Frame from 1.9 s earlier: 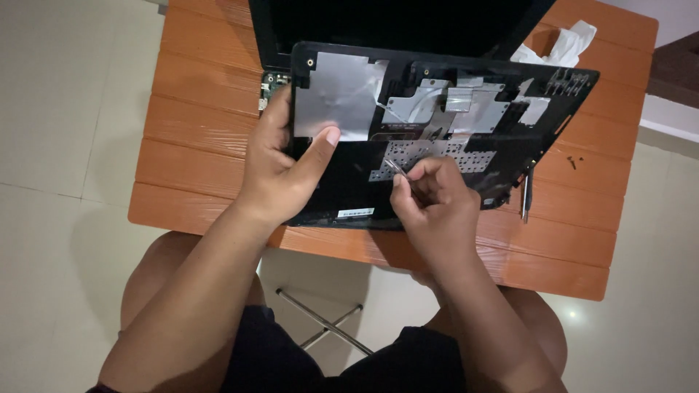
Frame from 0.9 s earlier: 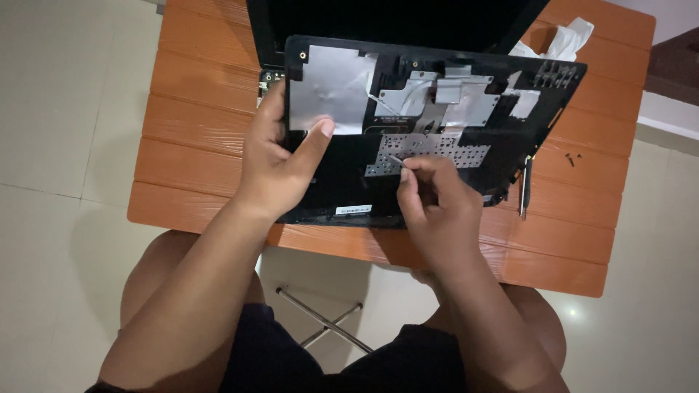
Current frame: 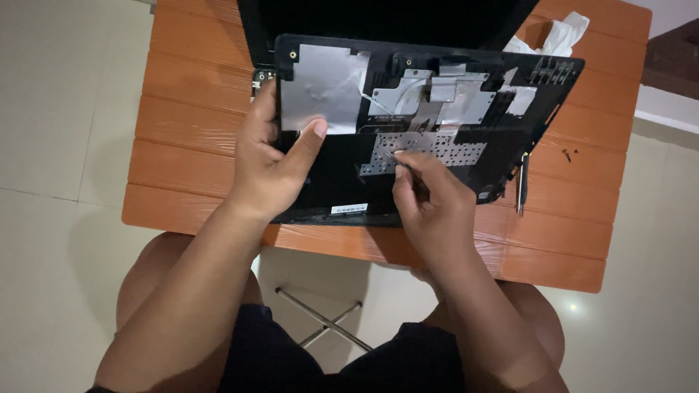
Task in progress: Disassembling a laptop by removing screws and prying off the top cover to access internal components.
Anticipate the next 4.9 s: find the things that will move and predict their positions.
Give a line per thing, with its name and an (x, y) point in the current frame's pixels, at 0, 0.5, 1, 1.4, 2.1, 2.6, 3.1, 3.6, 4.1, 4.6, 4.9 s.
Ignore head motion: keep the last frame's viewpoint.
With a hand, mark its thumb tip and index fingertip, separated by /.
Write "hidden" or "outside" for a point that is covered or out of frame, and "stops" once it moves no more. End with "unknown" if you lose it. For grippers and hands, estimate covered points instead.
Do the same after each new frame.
metal tweezers: (398, 158) (407, 160) (404, 160) (402, 156) (410, 156) (410, 151) (419, 156) (416, 152) (428, 152) (424, 148) (420, 144)
left hand: (322, 119)/(311, 80) (323, 115)/(310, 75) (324, 119)/(312, 78) (321, 117)/(305, 76) (321, 115)/(307, 73) (318, 113)/(305, 73) (319, 112)/(306, 72) (320, 112)/(307, 71) (317, 109)/(303, 69) (319, 110)/(308, 73) (324, 101)/(309, 69)
right hand: (403, 171)/(398, 159) (412, 172)/(409, 158) (412, 170)/(412, 160) (409, 166)/(410, 162) (418, 168)/(420, 154) (423, 162)/(417, 154) (420, 165)/(423, 151) (425, 162)/(422, 155) (432, 164)/(434, 147) (430, 160)/(428, 149) (433, 156)/(427, 148)

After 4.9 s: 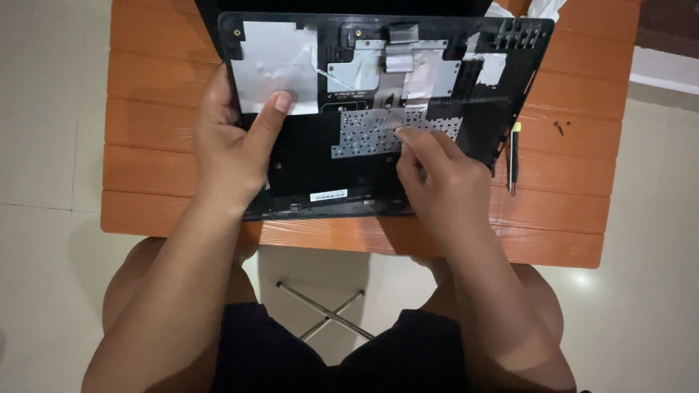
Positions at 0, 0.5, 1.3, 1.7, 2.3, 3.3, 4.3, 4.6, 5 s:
metal tweezers: (396, 132) (402, 134) (401, 136) (411, 136) (406, 136) (414, 136) (429, 134) stops
left hand: (286, 94)/(271, 64) (273, 77)/(263, 70) (271, 83)/(263, 78) (272, 80)/(264, 75) (266, 82)/(259, 70) stops
right hand: (411, 144)/(403, 135) (410, 146)/(410, 130) (412, 145)/(406, 135) (421, 147)/(417, 132) (423, 148)/(413, 132) (431, 149)/(423, 131) (446, 148)/(432, 131) stops

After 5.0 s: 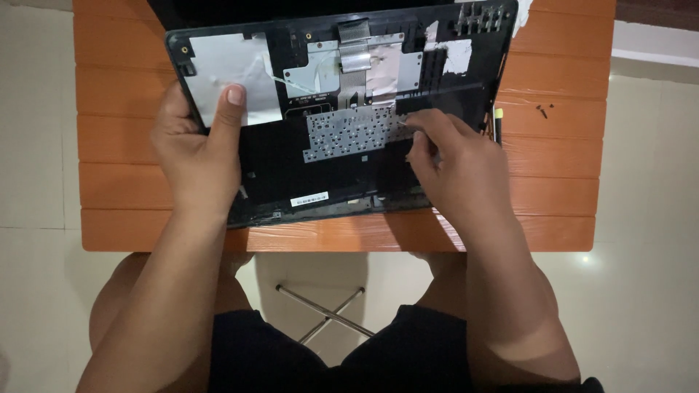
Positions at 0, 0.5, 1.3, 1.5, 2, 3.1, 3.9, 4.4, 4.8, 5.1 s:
metal tweezers: (407, 124) (420, 126) (420, 124) (426, 123) (428, 122) (441, 122) stops
right hand: (424, 136)/(410, 123) (431, 139)/(421, 124) (437, 135)/(420, 122) (443, 133)/(430, 122) (441, 138)/(428, 120) (458, 133)/(445, 123) (462, 140)/(447, 125) stops

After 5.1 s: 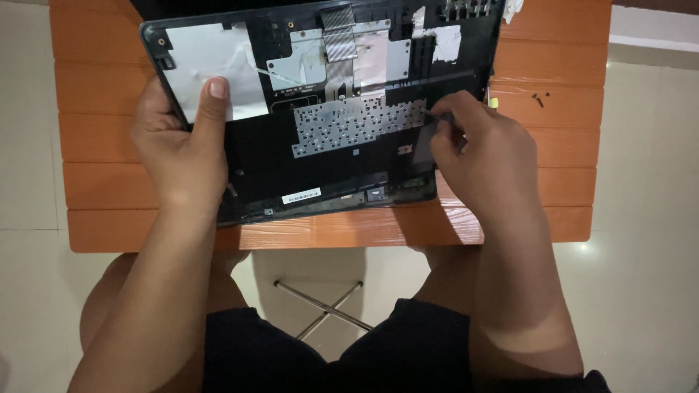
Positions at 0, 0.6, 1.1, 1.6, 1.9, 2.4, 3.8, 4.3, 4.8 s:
metal tweezers: (434, 116) (427, 115) (417, 119) (418, 120) (409, 120) stops
right hand: (452, 130)/(438, 114) (445, 133)/(431, 117) (435, 136)/(421, 117) (435, 135)/(419, 118) (428, 133)/(412, 119) (423, 130)/(406, 122) (417, 135)/(405, 119) (426, 132)/(411, 118) (427, 132)/(409, 119)

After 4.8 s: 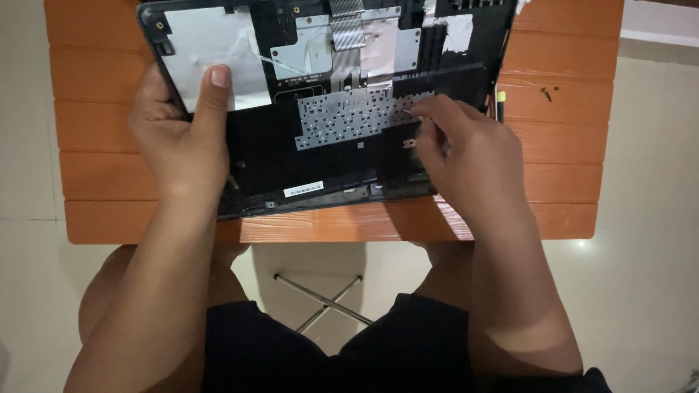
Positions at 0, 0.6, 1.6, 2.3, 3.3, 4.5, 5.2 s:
black laptop top cover (keyboard panel): (339, 95) (338, 96) (337, 97) (335, 97) (334, 97) (326, 91) outside
metal tweezers: (414, 115) (426, 114) (433, 112) (436, 111) (436, 110) (533, 82) (553, 79)
left hand: (217, 67)/(207, 59) (216, 69)/(207, 60) (216, 67)/(209, 64) (215, 68)/(204, 61) (216, 67)/(204, 60) (188, 64)/(192, 57) outside/(76, 9)
right hand: (435, 126)/(417, 113) (442, 129)/(427, 110) (449, 127)/(433, 110) (460, 127)/(442, 111) (459, 127)/(441, 111) (544, 93)/(534, 90) (584, 69)/(531, 69)

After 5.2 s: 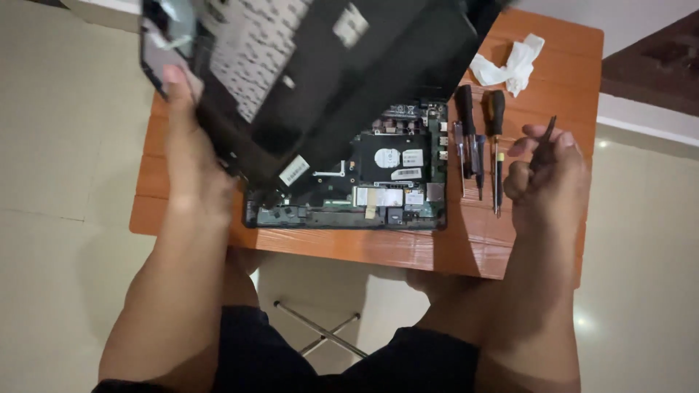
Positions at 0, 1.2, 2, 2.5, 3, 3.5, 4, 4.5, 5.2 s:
black laptop top cover (keyboard panel): (300, 49) (523, 82) (594, 80) (550, 79) (534, 81) stops
metal tweezers: (544, 142) hidden (682, 165) (642, 124) (616, 117) (619, 142) (513, 180) (506, 165) (506, 165)
left hand: (169, 72)/(214, 56) (209, 90)/(266, 85) (230, 88)/(271, 89) (229, 89)/(268, 91) (213, 90)/(249, 95) (218, 87)/(252, 95) (220, 85)/(250, 92) (272, 116)/(263, 102) (282, 135)/(262, 111)
right hand: (567, 138)/(528, 132) (664, 158)/(647, 120) (664, 155)/(651, 163) (625, 121)/(610, 132) (605, 119)/(603, 125) (641, 146)/(628, 147) (512, 167)/(519, 164) (507, 189)/(507, 185) (505, 192)/(496, 190)

